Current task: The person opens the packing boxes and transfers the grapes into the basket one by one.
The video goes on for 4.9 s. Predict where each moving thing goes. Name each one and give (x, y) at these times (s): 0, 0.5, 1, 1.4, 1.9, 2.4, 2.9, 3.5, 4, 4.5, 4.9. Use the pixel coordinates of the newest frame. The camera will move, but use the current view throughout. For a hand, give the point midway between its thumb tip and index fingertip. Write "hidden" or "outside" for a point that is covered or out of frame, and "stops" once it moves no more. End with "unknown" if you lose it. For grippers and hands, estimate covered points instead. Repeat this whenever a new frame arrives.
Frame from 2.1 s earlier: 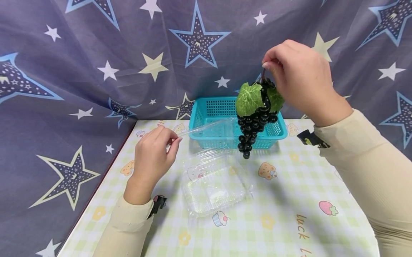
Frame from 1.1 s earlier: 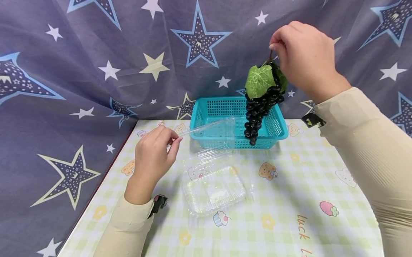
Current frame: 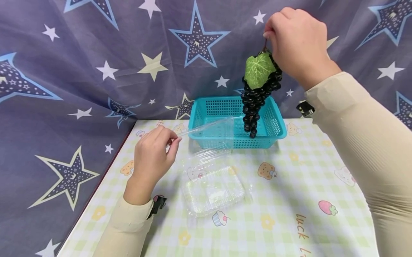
bunch of black grapes with green leaves: (259, 90) (253, 94) (250, 98) (245, 101) (242, 105) (241, 109) (240, 111) (244, 115) (248, 120) (250, 123) (253, 125)
right hand: (262, 33) (256, 43) (250, 49) (245, 57) (241, 64) (238, 72) (236, 78) (239, 86) (241, 92) (243, 97) (246, 101)

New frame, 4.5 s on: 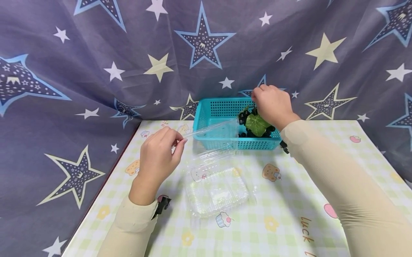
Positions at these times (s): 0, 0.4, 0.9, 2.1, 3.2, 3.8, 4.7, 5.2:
left hand: (177, 140) (178, 140) (178, 140) (180, 140) (180, 140) (177, 136) (183, 125) (183, 122)
right hand: (248, 99) (251, 102) (252, 108) (256, 116) (256, 113) (257, 116) stops

